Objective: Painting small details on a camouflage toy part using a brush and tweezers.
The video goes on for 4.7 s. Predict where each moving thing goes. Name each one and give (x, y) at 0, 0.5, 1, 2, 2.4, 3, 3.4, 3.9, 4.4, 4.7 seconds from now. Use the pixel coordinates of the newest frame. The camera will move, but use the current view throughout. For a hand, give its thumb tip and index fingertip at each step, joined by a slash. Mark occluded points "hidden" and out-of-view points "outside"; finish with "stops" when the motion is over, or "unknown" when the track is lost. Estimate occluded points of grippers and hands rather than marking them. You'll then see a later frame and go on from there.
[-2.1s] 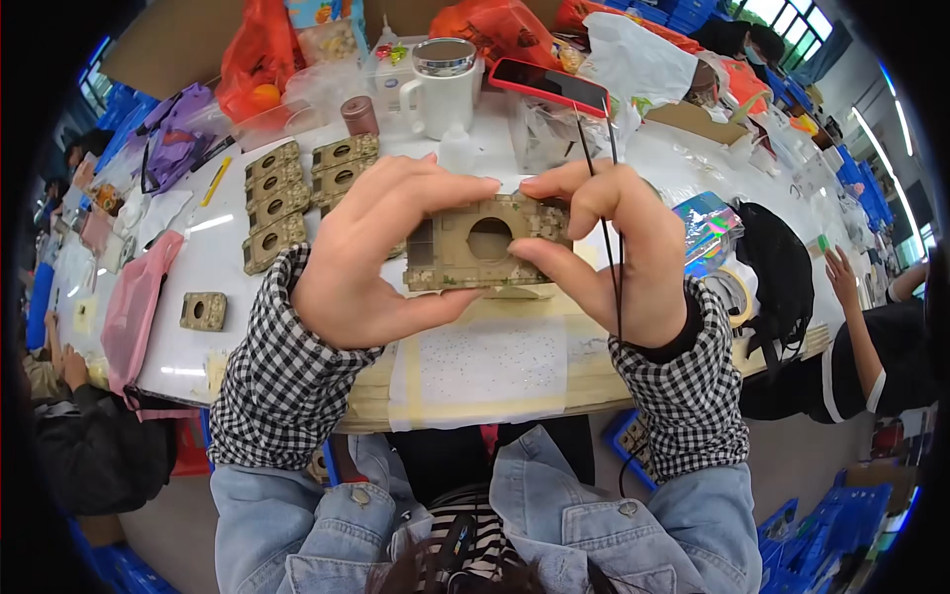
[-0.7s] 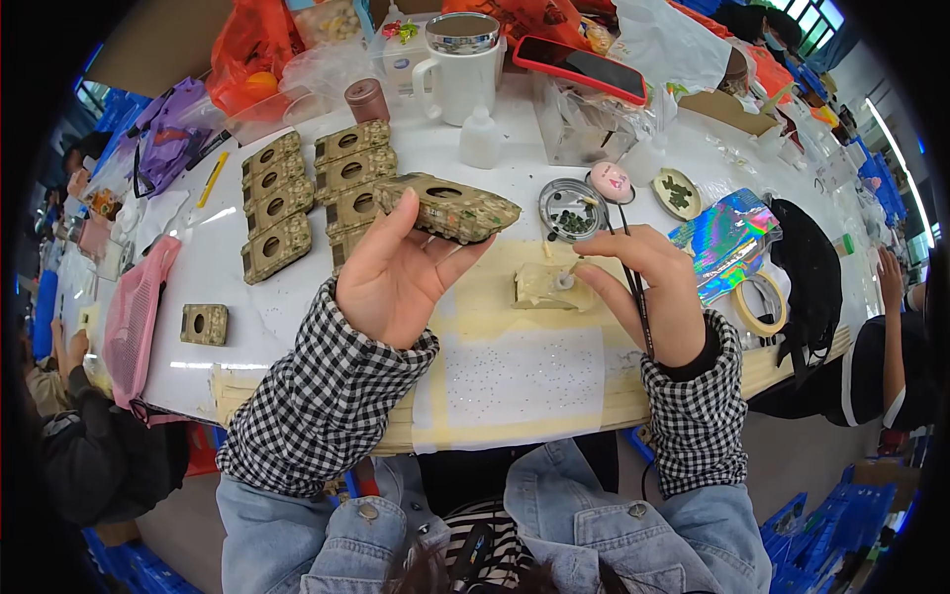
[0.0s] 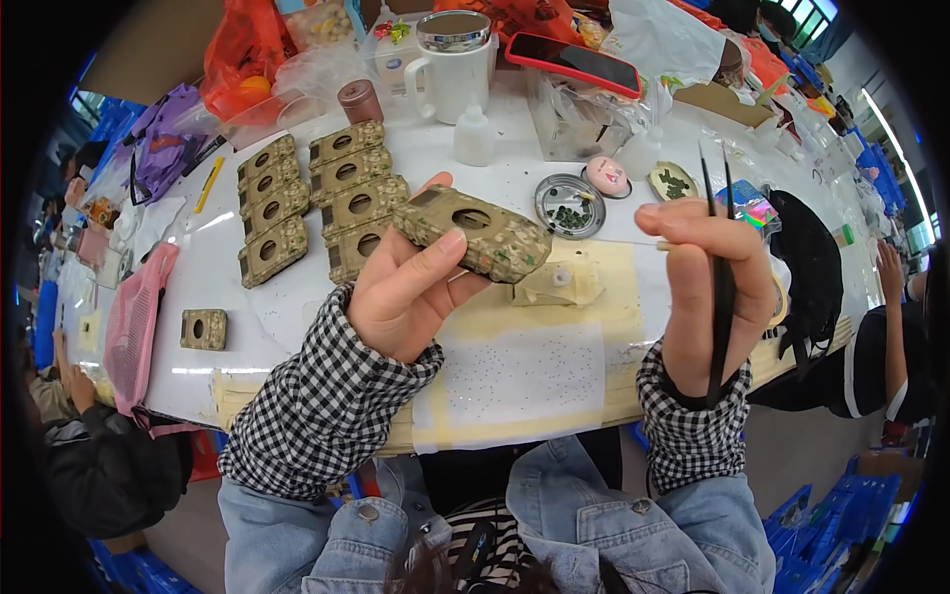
camouflage toy tank hull: (472, 233) (498, 255) (487, 245) (466, 228) stops
black tweezers: (720, 275) (652, 290) (649, 289) (635, 284) (679, 324) (592, 370) (579, 372) (582, 367) stops
small wooden applicator stick: (658, 245) (582, 270) (577, 271) (581, 256) (575, 277) stops
left hand: (444, 230)/(456, 184) (471, 251)/(480, 195) unknown
right hand: (651, 252)/(654, 225) (589, 269)/(588, 252) (586, 271)/(585, 255) (593, 258)/(604, 248) (689, 319)/(671, 242) (547, 384)/(548, 367) (538, 385)/(540, 371) (540, 375)/(545, 364) stops

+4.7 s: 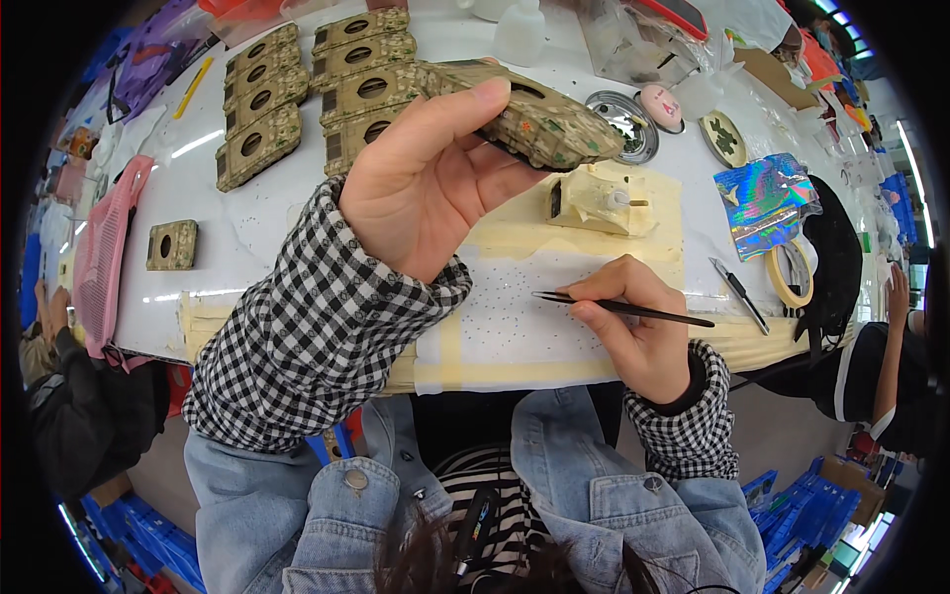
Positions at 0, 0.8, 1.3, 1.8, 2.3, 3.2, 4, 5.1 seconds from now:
camouflage toy tank hull: (524, 113) (523, 113) (523, 112) (522, 187) (541, 272) (542, 291) (543, 304) (541, 304)
black tweezers: (625, 307) (624, 311) (631, 309) (726, 301) (690, 322) (747, 242) (732, 218) (730, 214)
right hand: (575, 311)/(582, 299) (574, 313)/(582, 301) (581, 309)/(587, 299) (665, 285)/(693, 261) (628, 295)/(669, 256) (733, 233)/(709, 220) (723, 200)/(690, 209) (725, 198)/(690, 208)

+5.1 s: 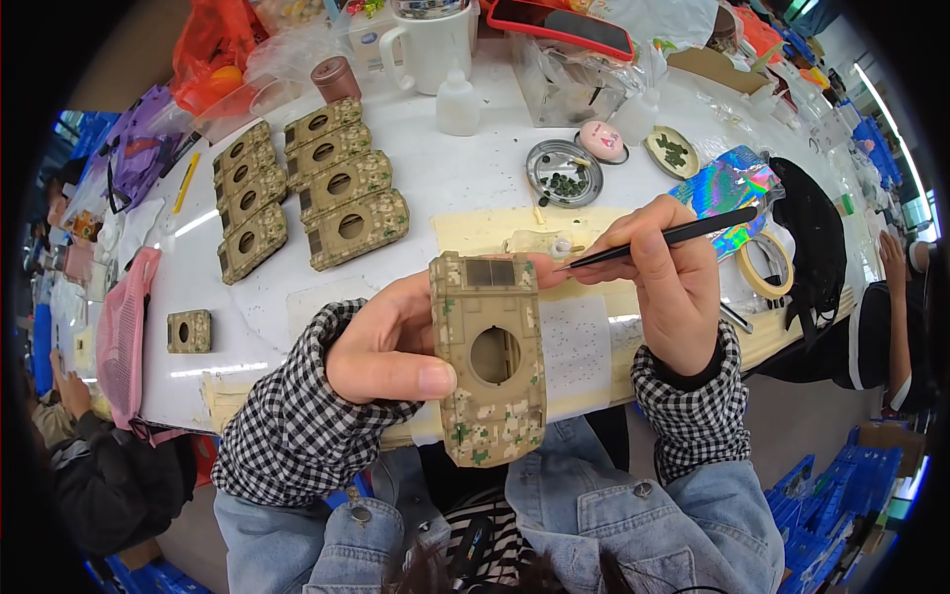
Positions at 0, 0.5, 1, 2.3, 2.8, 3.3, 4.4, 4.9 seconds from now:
camouflage toy tank hull: (488, 358) (489, 356) (490, 356) (484, 267) hidden hidden (484, 269) (483, 268)
black tweezers: (656, 239) (658, 238) (655, 236) hidden (637, 256) stops
left hand: (442, 379)/(515, 262) (445, 374)/(514, 261) (447, 374)/(512, 260) (435, 241)/(491, 213) unknown

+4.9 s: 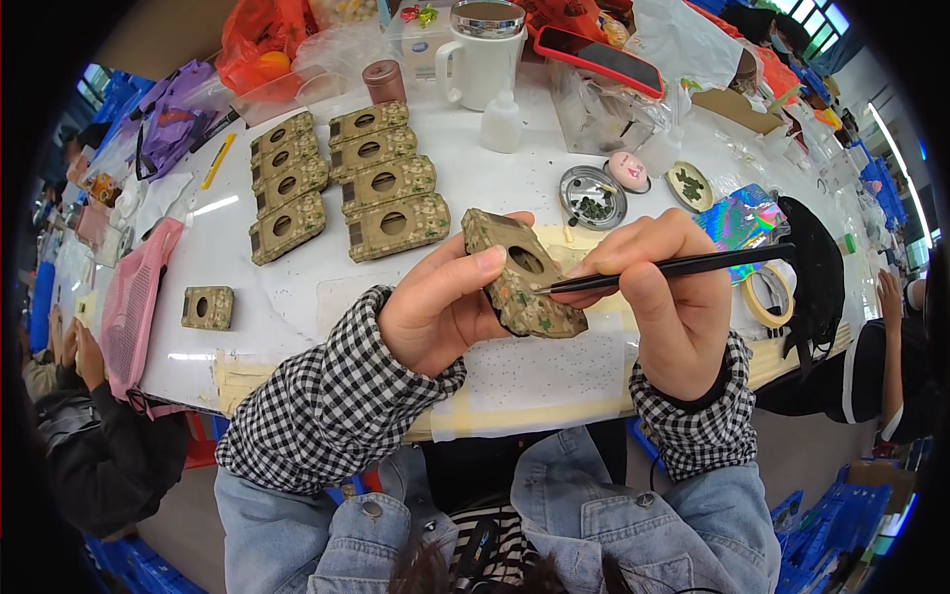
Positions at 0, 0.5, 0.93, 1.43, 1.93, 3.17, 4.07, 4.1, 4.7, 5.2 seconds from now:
black tweezers: (667, 269) (666, 271) (666, 272) (671, 279) (671, 279) (659, 337) (660, 337) (660, 337) (661, 337) (678, 306)

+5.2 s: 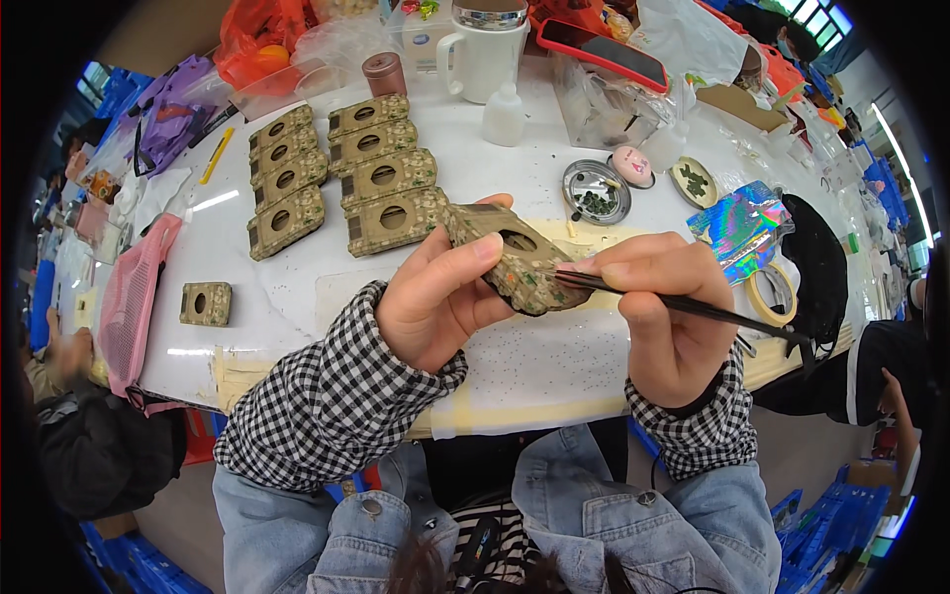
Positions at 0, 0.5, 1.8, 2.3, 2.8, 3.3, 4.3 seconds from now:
right hand: (599, 309)/(610, 274) (604, 297)/(606, 271) (603, 297)/(606, 271) (617, 296)/(617, 271) outside outside outside

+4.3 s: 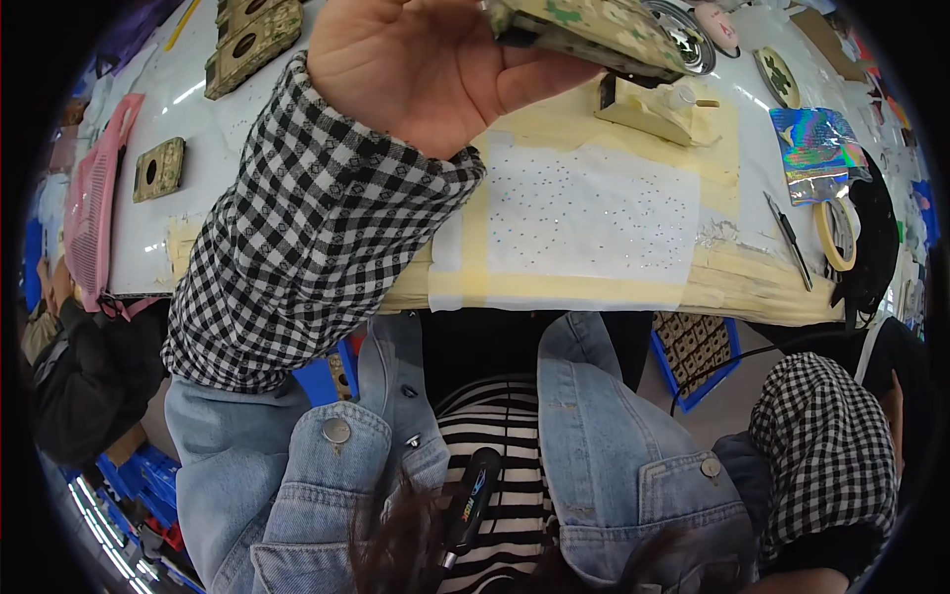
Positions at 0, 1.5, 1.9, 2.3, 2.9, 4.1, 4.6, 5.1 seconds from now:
camouflage toy tank hull: (586, 33) (557, 17) (548, 29) (565, 42) (593, 71) (592, 69) (563, 44) (558, 39)
black tweezers: hidden (836, 252) (762, 181) (795, 191) (810, 161) (850, 190) (752, 171) (762, 249)
small wooden applicator stick: (705, 104) (705, 104) (705, 104) (740, 109) (712, 64) (779, 107) (691, 100) (689, 108)
left hand: outside outside outside outside/(584, 2) (527, 8)/(595, 25) (526, 2)/(594, 19) outside/(579, 2) outside
right hand: outside (804, 193)/(815, 204) (722, 124)/(741, 105) (754, 128)/(774, 114) (725, 64)/(732, 58) (805, 95)/(795, 84) (715, 108)/(740, 90) (716, 252)/(719, 225)

